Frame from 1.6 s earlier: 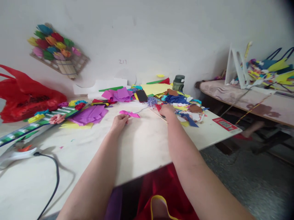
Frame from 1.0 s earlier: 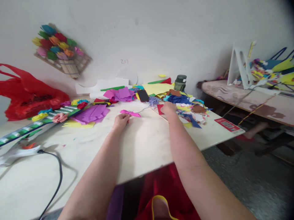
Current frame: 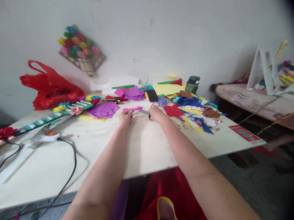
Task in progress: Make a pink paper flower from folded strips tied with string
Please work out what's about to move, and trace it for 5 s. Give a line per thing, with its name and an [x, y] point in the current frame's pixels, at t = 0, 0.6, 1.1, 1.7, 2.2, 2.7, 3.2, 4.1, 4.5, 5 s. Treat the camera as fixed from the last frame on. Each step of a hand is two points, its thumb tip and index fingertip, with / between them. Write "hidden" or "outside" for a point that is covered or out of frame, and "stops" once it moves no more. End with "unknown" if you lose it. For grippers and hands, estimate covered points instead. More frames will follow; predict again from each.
folded pink paper strip: [133, 111] [135, 113] [132, 110] [130, 109] [140, 111] [140, 111] [141, 111] [140, 111] [135, 109] [134, 111]
black-handled scissors: [147, 113] [148, 113] [153, 108] [159, 111] [145, 108] [145, 108] [144, 107] [142, 110] [141, 111] [145, 111]
right hand: [152, 115]/[150, 114] [155, 115]/[153, 113] [155, 113]/[154, 112] [153, 112]/[156, 113] [143, 112]/[143, 109] [143, 113]/[143, 108] [143, 113]/[143, 109] [140, 114]/[140, 111] [138, 116]/[139, 112] [143, 112]/[145, 114]

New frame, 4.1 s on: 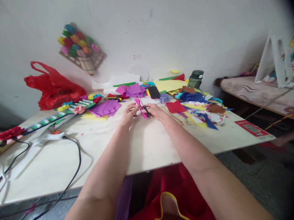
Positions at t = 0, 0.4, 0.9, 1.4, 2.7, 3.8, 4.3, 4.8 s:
folded pink paper strip: [141, 108] [137, 106] [135, 108] [135, 108] [137, 110] [137, 107] stops
black-handled scissors: [143, 107] [142, 108] [146, 108] [150, 111] stops
right hand: [141, 111]/[142, 108] [140, 113]/[141, 110] [144, 109]/[146, 111] [150, 111]/[150, 115] [154, 107]/[152, 114] [152, 110]/[152, 116] stops

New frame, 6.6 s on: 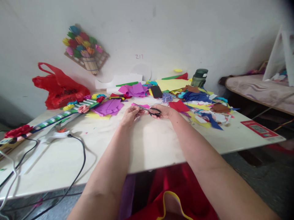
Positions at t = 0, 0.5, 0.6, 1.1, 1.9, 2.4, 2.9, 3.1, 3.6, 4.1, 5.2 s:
right hand: [149, 112]/[148, 115] [148, 112]/[148, 115] [148, 112]/[148, 115] [147, 112]/[147, 115] [147, 110]/[145, 114] [147, 106]/[145, 113] [146, 106]/[143, 113] [145, 107]/[143, 114] stops

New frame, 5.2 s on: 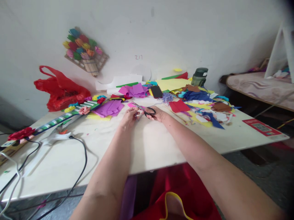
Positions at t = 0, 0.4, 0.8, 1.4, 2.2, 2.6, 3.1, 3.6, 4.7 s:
black-handled scissors: [143, 109] [143, 110] [143, 110] [143, 110] [143, 111] [143, 110] [145, 108] [154, 107] [152, 116]
blue-white string: hidden hidden hidden hidden hidden hidden hidden [147, 107] [144, 113]
left hand: [139, 110]/[137, 110] [139, 110]/[137, 110] [139, 110]/[137, 110] [139, 110]/[137, 110] [138, 110]/[136, 110] [139, 110]/[137, 111] [140, 110]/[138, 111] [137, 107]/[138, 108] [141, 106]/[143, 106]
right hand: [143, 108]/[143, 114] [144, 109]/[143, 114] [143, 109]/[143, 115] [143, 109]/[143, 114] [142, 111]/[139, 111] [143, 108]/[145, 115] [143, 107]/[145, 111] [152, 111]/[156, 109] [142, 110]/[146, 112]

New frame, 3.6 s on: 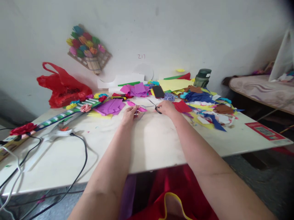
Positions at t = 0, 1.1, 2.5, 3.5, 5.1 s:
folded pink paper strip: [136, 107] [140, 103] [138, 107] [136, 109] [139, 115]
black-handled scissors: [155, 106] [153, 116] [154, 112] [161, 112] [148, 112]
blue-white string: [148, 106] [146, 113] [152, 107] [154, 106] hidden
left hand: [138, 106]/[139, 107] [142, 105]/[144, 105] [141, 110]/[139, 108] [135, 111]/[134, 107] [135, 103]/[136, 106]
right hand: [153, 110]/[157, 109] [144, 109]/[148, 112] [155, 110]/[154, 108] [163, 114]/[162, 114] [152, 113]/[151, 116]

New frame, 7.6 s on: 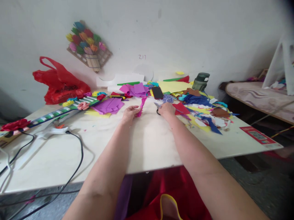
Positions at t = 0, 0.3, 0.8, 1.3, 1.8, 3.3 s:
right hand: [160, 108]/[161, 108] [151, 108]/[152, 112] [144, 111]/[143, 108] [145, 114]/[142, 113] [146, 113]/[143, 113] [145, 111]/[142, 109]

